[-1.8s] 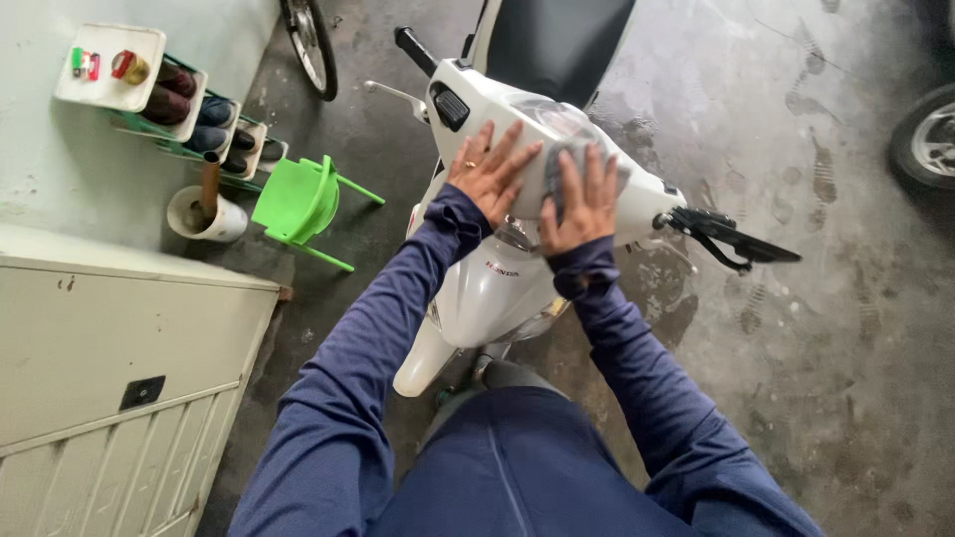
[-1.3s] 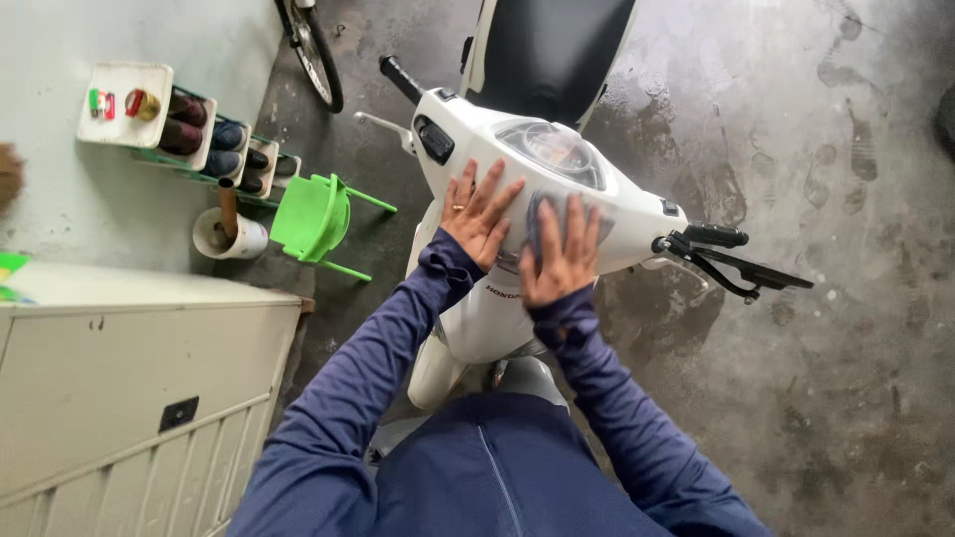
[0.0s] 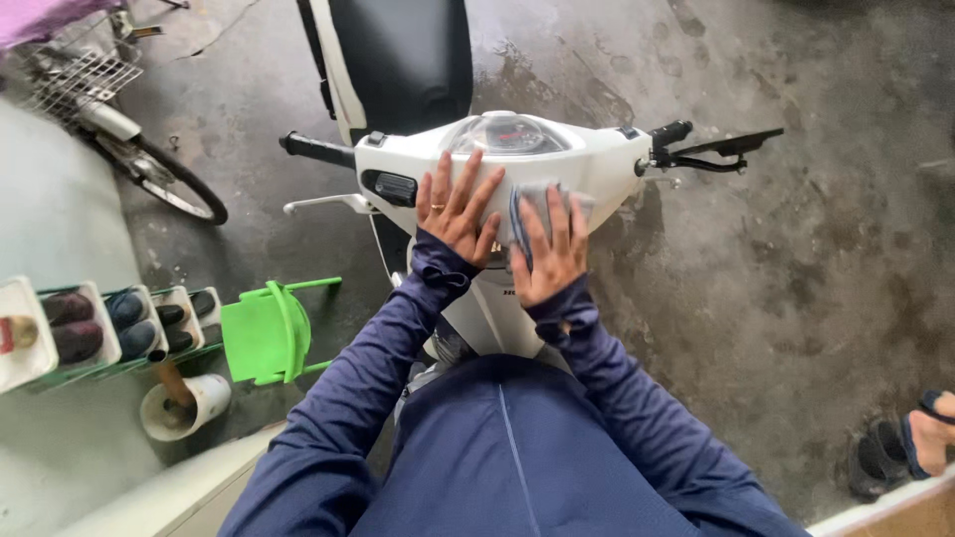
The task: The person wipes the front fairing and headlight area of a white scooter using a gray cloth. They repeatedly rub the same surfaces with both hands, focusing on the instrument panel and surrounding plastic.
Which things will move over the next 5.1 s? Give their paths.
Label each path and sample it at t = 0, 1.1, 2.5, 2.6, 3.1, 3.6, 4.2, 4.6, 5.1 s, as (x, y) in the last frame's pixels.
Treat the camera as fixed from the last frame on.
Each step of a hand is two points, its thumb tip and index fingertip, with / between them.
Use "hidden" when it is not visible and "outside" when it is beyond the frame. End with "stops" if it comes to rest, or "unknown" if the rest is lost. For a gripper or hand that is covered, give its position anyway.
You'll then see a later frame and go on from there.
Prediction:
gray cloth: (548, 218) (556, 195) (548, 226) (542, 239) (558, 168) (561, 217) (587, 200) (573, 219) (602, 170)
right hand: (509, 241)/(517, 198) (517, 224)/(528, 175) (507, 248)/(519, 199) (506, 259)/(514, 209) (515, 208)/(526, 161) (540, 228)/(554, 184) (566, 211)/(587, 178) (558, 231)/(587, 198) (576, 190)/(593, 157)

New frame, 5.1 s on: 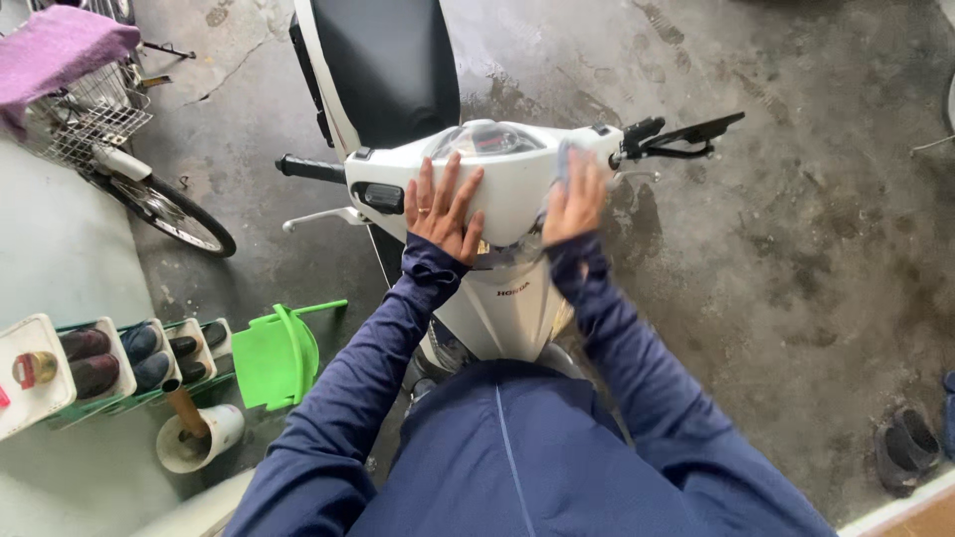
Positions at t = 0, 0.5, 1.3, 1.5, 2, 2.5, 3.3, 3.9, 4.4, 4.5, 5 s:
gray cloth: (575, 170) (524, 217) (525, 253) (529, 199) (525, 173) (520, 217) (532, 198) (534, 212) (581, 167) (564, 195) (576, 185)
right hand: (552, 191)/(565, 159) (493, 244)/(488, 198) (494, 272)/(495, 235) (496, 217)/(502, 175) (497, 207)/(497, 165) (484, 245)/(483, 199) (505, 226)/(507, 182) (508, 238)/(513, 195) (560, 185)/(572, 154) (550, 209)/(564, 179) (561, 196)/(576, 167)

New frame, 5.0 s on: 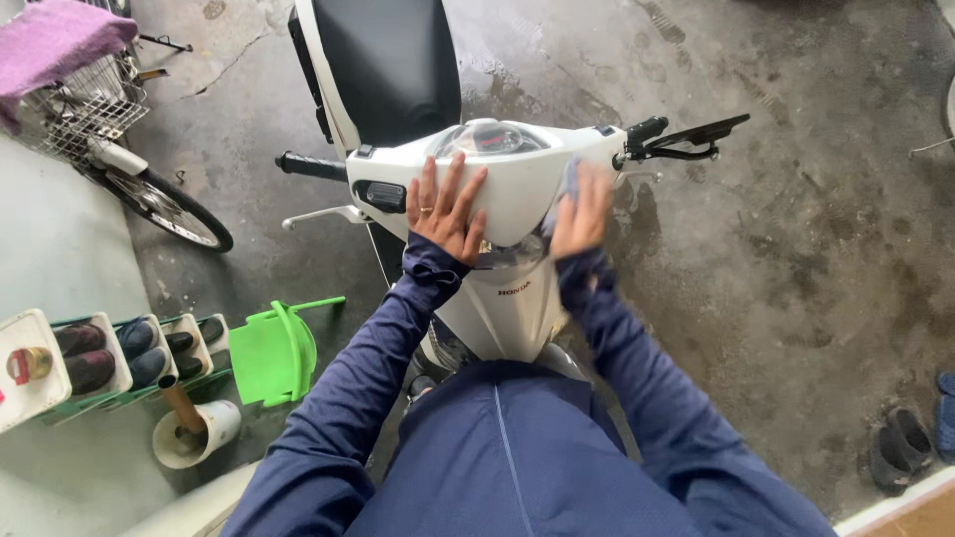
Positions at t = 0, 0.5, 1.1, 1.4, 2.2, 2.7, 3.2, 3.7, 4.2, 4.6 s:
gray cloth: (580, 183) (536, 198) (530, 191) (517, 272) (530, 172) (542, 204) (588, 162) (508, 210) (493, 201) (469, 170)
left hand: (487, 212)/(486, 168) (485, 213)/(485, 168) (483, 213)/(484, 170) (482, 213)/(482, 171) (484, 214)/(483, 170) (483, 213)/(483, 170) (483, 213)/(483, 168) (499, 236)/(505, 190) (522, 219)/(509, 170) (485, 198)/(493, 165)
right hand: (565, 194)/(581, 165) (506, 224)/(503, 173) (493, 220)/(497, 176) (488, 296)/(477, 277) (499, 207)/(505, 164) (521, 232)/(529, 182) (543, 181)/(576, 148) (481, 233)/(479, 194) (555, 195)/(554, 164) (522, 209)/(530, 164)

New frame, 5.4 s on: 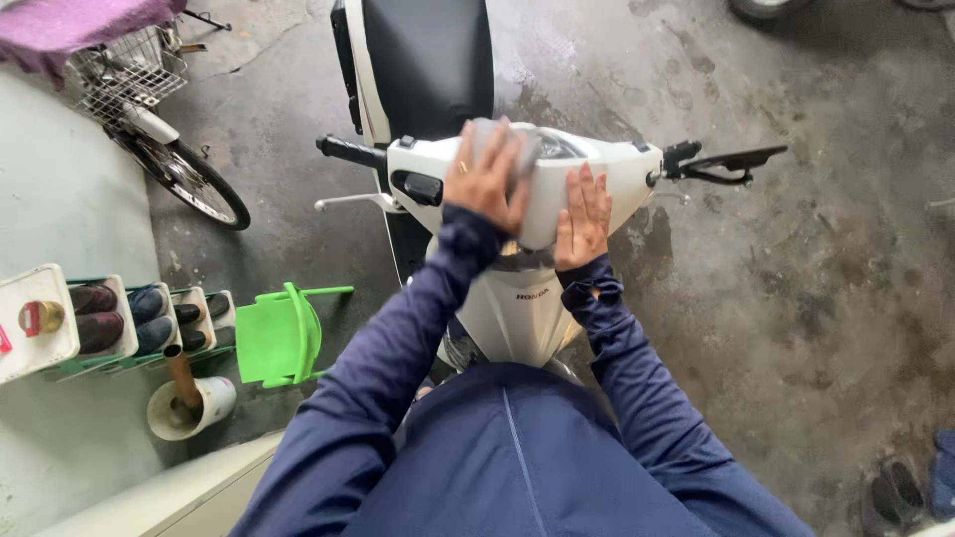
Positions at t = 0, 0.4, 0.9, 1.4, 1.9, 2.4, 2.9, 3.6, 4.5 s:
gray cloth: (498, 152) (424, 152) (422, 164) (397, 153) (410, 160) (444, 192) (511, 199) (530, 231) (519, 220)
left hand: (528, 176)/(526, 135) (451, 171)/(443, 138) (447, 179)/(439, 153) (429, 171)/(428, 149) (445, 186)/(444, 160) (477, 202)/(472, 173) (546, 224)/(558, 186) (562, 254)/(576, 220) (560, 241)/(565, 205)

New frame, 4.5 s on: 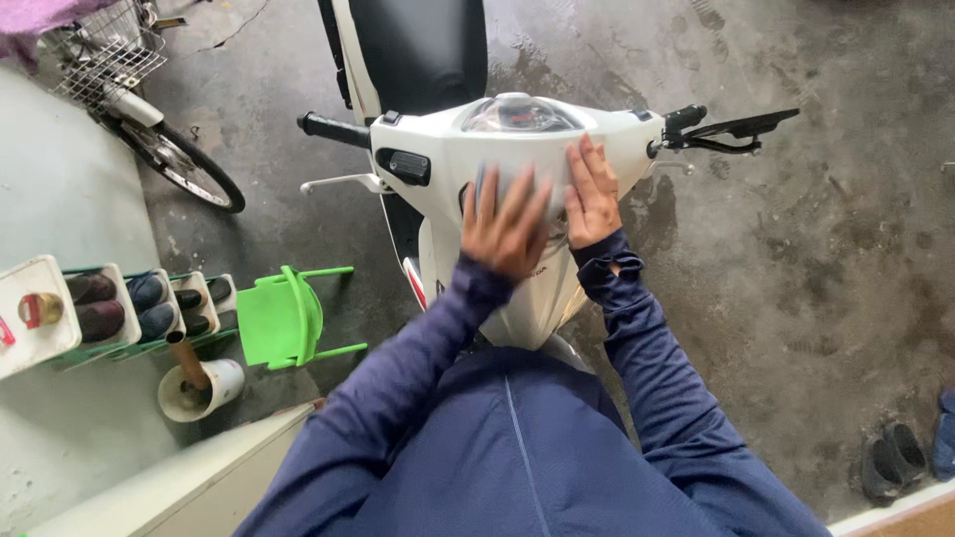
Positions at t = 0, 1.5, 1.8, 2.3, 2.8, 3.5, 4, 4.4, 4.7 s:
gray cloth: (509, 198) (419, 152) (399, 144) (384, 131) (396, 140) (495, 169) (506, 129) stops
left hand: (552, 219)/(556, 181) (455, 173)/(448, 140) (437, 158)/(426, 131) (409, 142)/(404, 119) (434, 154)/(428, 134) (527, 190)/(538, 148) (543, 156)/(552, 127) (540, 165)/(549, 125) (542, 166)/(548, 126)

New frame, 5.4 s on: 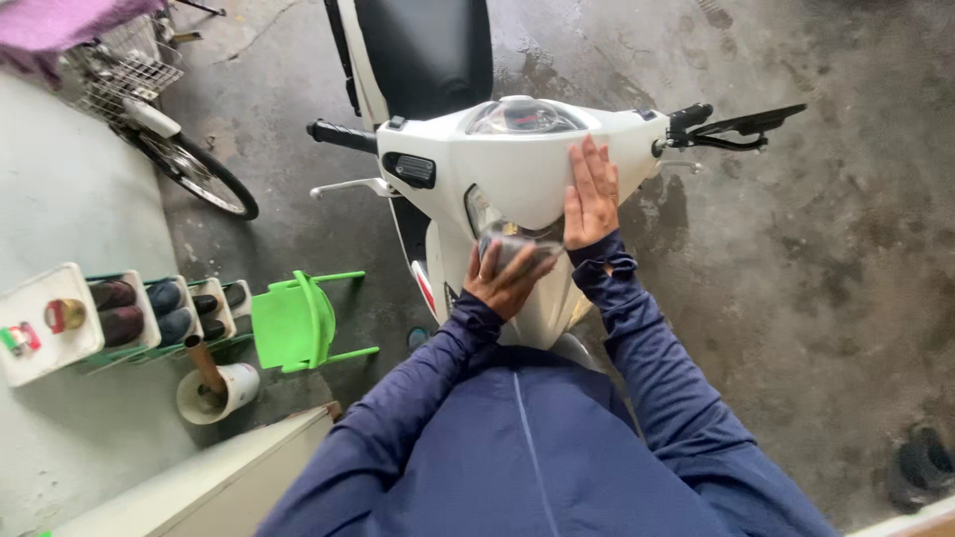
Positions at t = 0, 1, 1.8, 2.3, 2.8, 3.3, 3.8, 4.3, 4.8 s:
gray cloth: (515, 251) (469, 172) (392, 140) (423, 160) (473, 130) (503, 189) (507, 231) (538, 159) (572, 146)
left hand: (540, 270)/(563, 250) (497, 196)/(510, 165) (431, 155)/(427, 131) (452, 174)/(447, 141) (506, 154)/(501, 120) (537, 207)/(548, 169) (548, 253)/(561, 222) (535, 194)/(534, 137) (527, 224)/(509, 182)
right hand: (568, 187)/(570, 147) (565, 187)/(569, 147) (565, 188)/(567, 146) (566, 186)/(567, 144) (567, 184)/(569, 142) (565, 187)/(568, 146) (568, 185)/(572, 145) (558, 231)/(552, 150) (557, 176)/(564, 132)

